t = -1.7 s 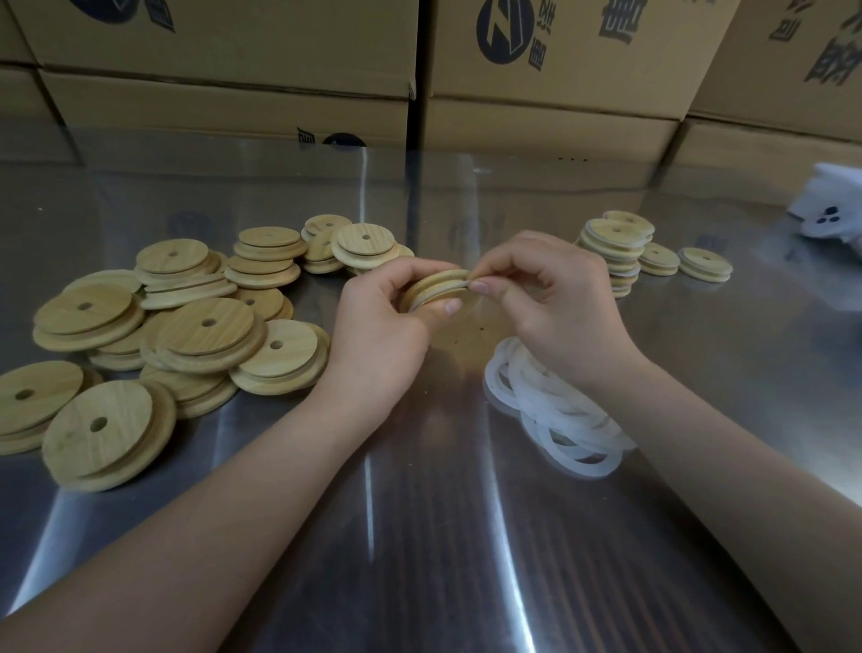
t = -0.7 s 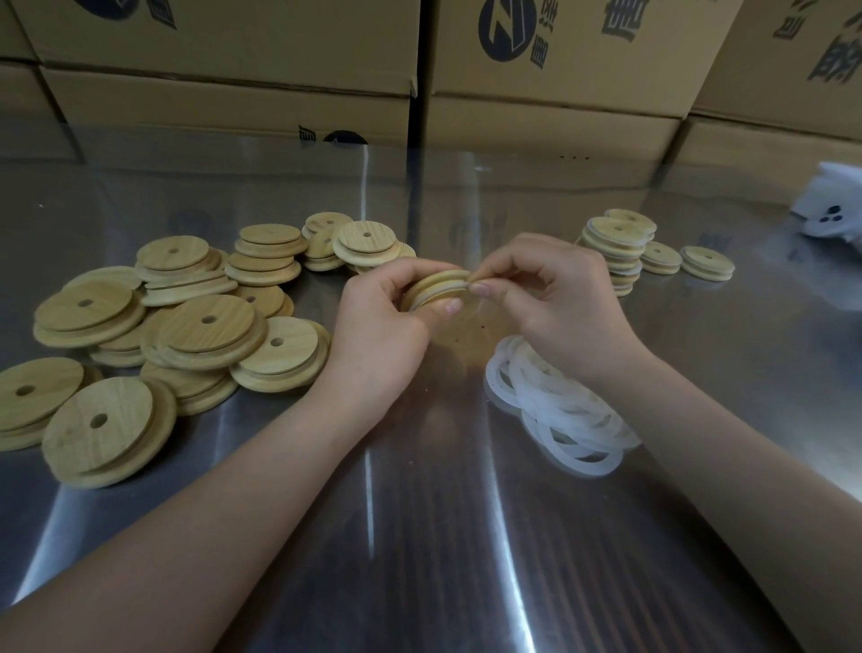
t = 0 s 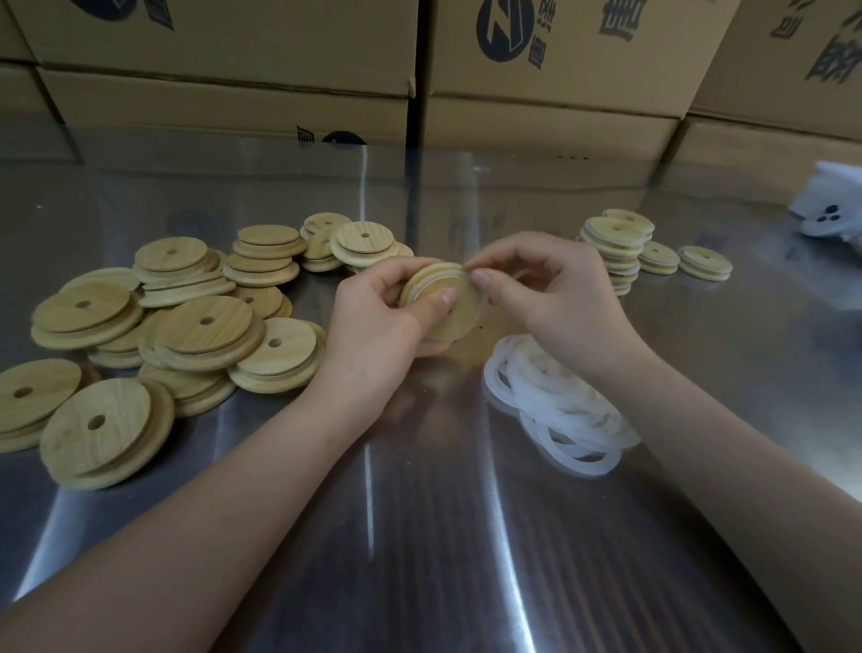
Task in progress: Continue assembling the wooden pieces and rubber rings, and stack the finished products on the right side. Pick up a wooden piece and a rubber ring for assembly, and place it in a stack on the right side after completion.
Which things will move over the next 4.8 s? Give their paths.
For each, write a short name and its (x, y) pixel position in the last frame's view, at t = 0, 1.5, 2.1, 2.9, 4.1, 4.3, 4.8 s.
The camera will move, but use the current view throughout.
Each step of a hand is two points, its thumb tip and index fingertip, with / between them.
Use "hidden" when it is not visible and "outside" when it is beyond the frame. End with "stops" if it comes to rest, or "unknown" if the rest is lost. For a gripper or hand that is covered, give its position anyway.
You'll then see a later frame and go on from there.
round wooden lid with fitted rubber ring: (442, 302) (441, 311) (444, 297) (631, 208) hidden hidden (651, 280)
left hand: (454, 294)/(456, 267) (451, 296)/(451, 275) (444, 280)/(445, 258) (443, 291)/(462, 294) (441, 299)/(464, 303) (445, 307)/(467, 310) (450, 308)/(474, 313)
right hand: (473, 276)/(465, 271) (478, 282)/(508, 256) (468, 281)/(478, 244) (651, 214)/(651, 206) (680, 274)/(683, 269) (665, 277)/(667, 280) (668, 263)/(676, 256)

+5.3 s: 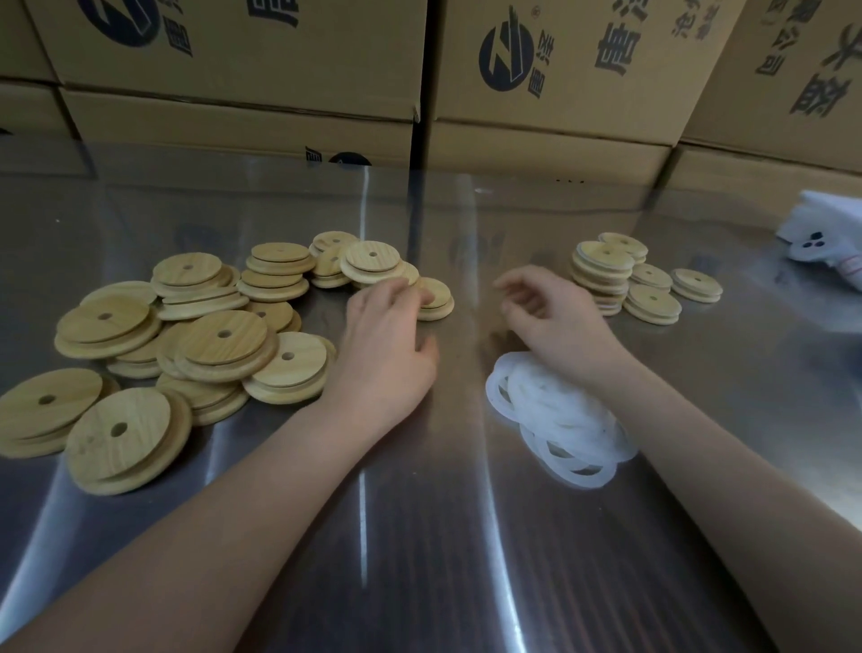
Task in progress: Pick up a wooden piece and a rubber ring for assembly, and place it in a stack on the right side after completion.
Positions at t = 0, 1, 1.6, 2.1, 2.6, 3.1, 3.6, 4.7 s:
round wooden lid with hole: hidden (396, 286) (399, 300) (400, 302) (407, 297) (416, 305) (422, 313) (464, 344)
translucent white rubber ring: hidden hidden hidden hidden hidden (528, 386) (529, 381) (532, 368)
round wooden lid with hole: (370, 259) (350, 297) (331, 313) stops
round wooden lid with hole: (430, 298) (436, 305) (436, 308) (441, 316) (441, 316) (441, 316) (441, 316) (409, 305)
left hand: (426, 332)/(425, 290) (467, 357)/(450, 330) (469, 347)/(462, 326) (426, 328)/(413, 278) (413, 323)/(409, 293) (412, 323)/(407, 305) (433, 335)/(404, 300) (498, 365)/(453, 317)
right hand: (506, 305)/(492, 288) (474, 340)/(447, 295) (474, 341)/(444, 299) (503, 301)/(484, 286) (499, 354)/(497, 361) (513, 370)/(509, 365) (507, 355)/(511, 352) (515, 344)/(518, 342)

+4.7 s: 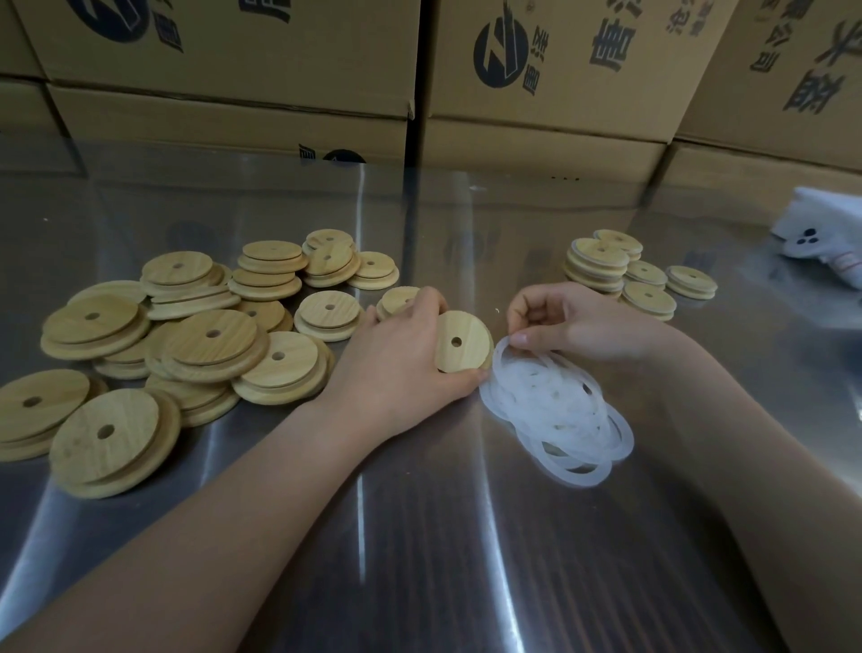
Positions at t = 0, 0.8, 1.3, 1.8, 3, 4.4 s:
round wooden lid with hole: (458, 342) (432, 307) (423, 311) (434, 317) (457, 319) (453, 310)
translucent white rubber ring: (527, 366) (518, 353) (508, 346) (464, 337) (457, 318) (456, 314)
round wooden lid with hole: (401, 303) hidden hidden (381, 300) (381, 300) hidden
left hand: (492, 363)/(447, 315) (465, 332)/(413, 240) (469, 333)/(424, 274) (448, 273)/(453, 274) (446, 303)/(460, 258) (464, 300)/(442, 292)
right hand: (510, 342)/(512, 340) (508, 325)/(504, 320) (499, 318)/(500, 317) (478, 316)/(481, 310) (473, 289)/(476, 290) (479, 288)/(482, 289)

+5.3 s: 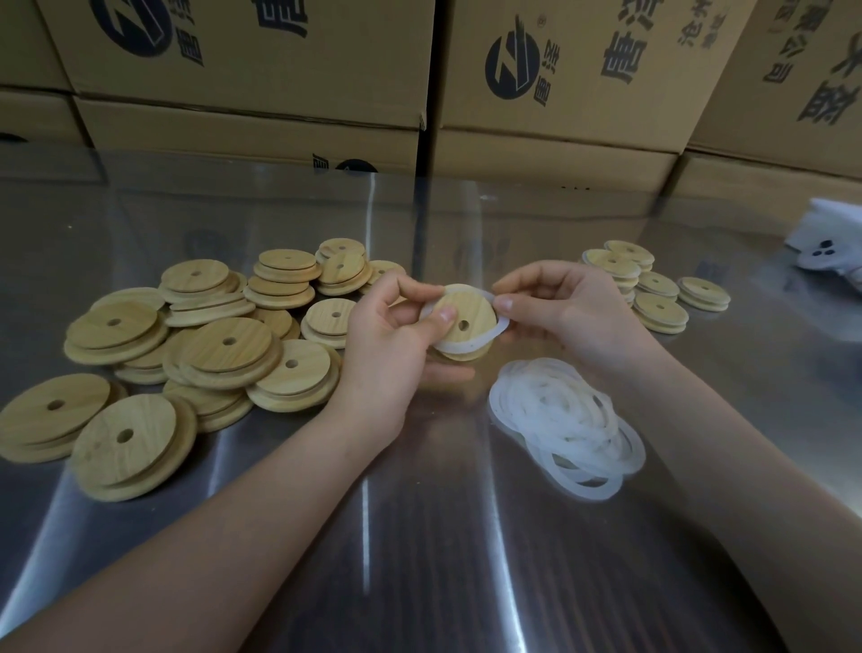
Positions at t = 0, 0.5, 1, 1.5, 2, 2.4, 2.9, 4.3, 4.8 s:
round wooden lid with hole: (462, 323) (449, 323) (445, 300) (440, 310) (447, 307) (436, 301) (441, 309) (437, 308) (436, 302)
translucent white rubber ring: (466, 320) (458, 332) (450, 308) (444, 318) (448, 315) (448, 308) (448, 314) (441, 315) (443, 305)
left hand: (450, 312)/(440, 307) (470, 321)/(477, 297) (460, 317)/(452, 292) (454, 317)/(465, 278) (441, 316)/(464, 279) (448, 303)/(441, 287) (464, 322)/(466, 292) (458, 318)/(458, 298) (450, 304)/(432, 292)
right hand: (494, 304)/(495, 295) (483, 315)/(483, 307) (479, 309)/(481, 296) (475, 312)/(474, 311) (481, 310)/(482, 307) (478, 306)/(479, 296) (476, 307)/(477, 306) (475, 308)/(476, 305) (464, 311)/(475, 295)

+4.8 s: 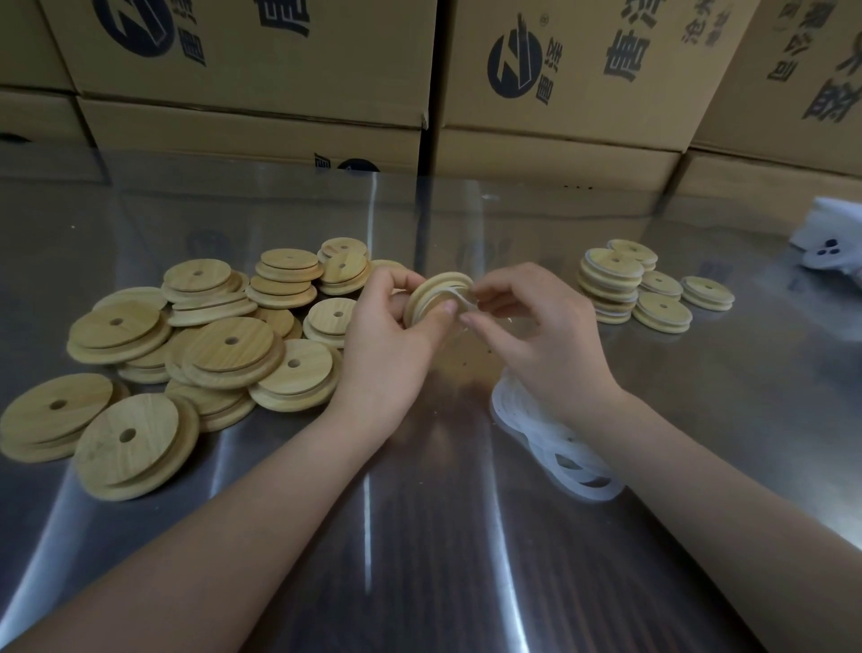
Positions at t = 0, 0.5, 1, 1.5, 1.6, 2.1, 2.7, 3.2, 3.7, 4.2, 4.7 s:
round wooden lid with hole: (439, 302) (454, 317) (445, 301) (447, 302) (448, 303) (448, 307) (441, 312) stops
translucent white rubber ring: (446, 304) (460, 322) (451, 306) (450, 307) (450, 308) (450, 312) (445, 316) (442, 316) stops
left hand: (453, 303)/(434, 291) (467, 312)/(475, 289) (458, 309)/(472, 283) (453, 312)/(467, 281) (452, 314)/(465, 283) (460, 317)/(470, 289) (467, 313)/(467, 278) (465, 321)/(468, 295) (464, 319)/(463, 303) (458, 324)/(463, 308) (462, 326)/(464, 309)
right hand: (467, 311)/(478, 295) (485, 301)/(483, 303) (483, 300)/(484, 303) (482, 300)/(484, 301) (482, 300)/(483, 301) (484, 298)/(487, 303) (469, 309)/(473, 309) (471, 311)/(471, 305) (477, 310)/(475, 313) stops

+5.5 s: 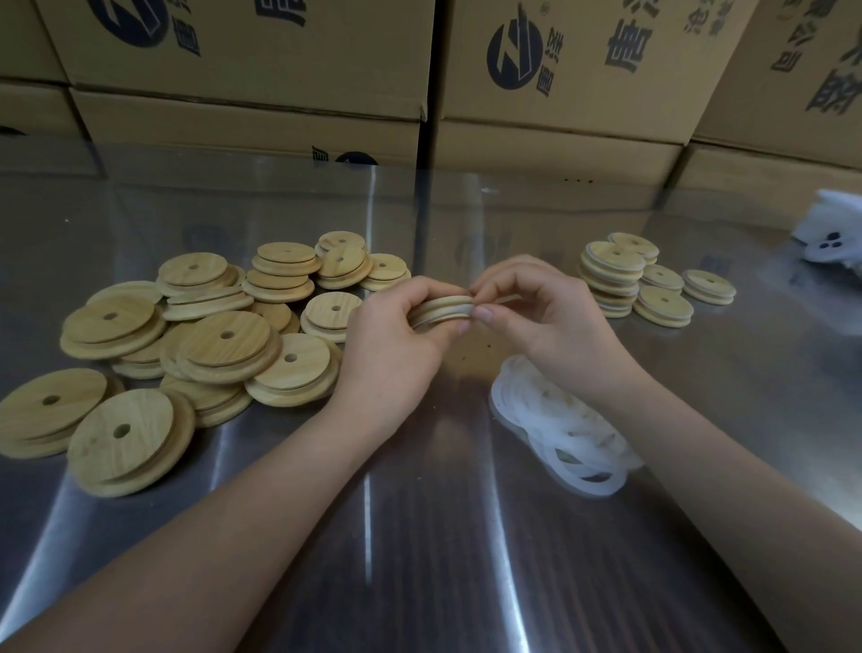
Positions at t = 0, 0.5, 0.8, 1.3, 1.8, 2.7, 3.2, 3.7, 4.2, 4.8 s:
round wooden lid with hole: (440, 312) (441, 310) (440, 310) (442, 312) (449, 330) (447, 329) (448, 329) (448, 330) (447, 331) (439, 325)
translucent white rubber ring: (442, 316) (443, 314) (443, 314) (445, 315) (450, 332) (449, 330) (449, 329) (449, 330) (448, 331) (440, 327)
left hand: (470, 319)/(476, 293) (467, 319)/(477, 295) (469, 319)/(475, 292) (473, 316)/(476, 292) (471, 321)/(473, 298) (462, 314)/(464, 297) (463, 313)/(460, 295) (462, 313)/(460, 297) (463, 313)/(461, 297) (443, 284)/(451, 296)
right hand: (473, 313)/(475, 309) (481, 305)/(478, 307) (476, 303)/(475, 307) (477, 304)/(477, 304) (480, 310)/(481, 312) (483, 320)/(479, 308) (486, 317)/(496, 290) (485, 320)/(493, 293) (482, 322)/(494, 300) (476, 311)/(484, 292)

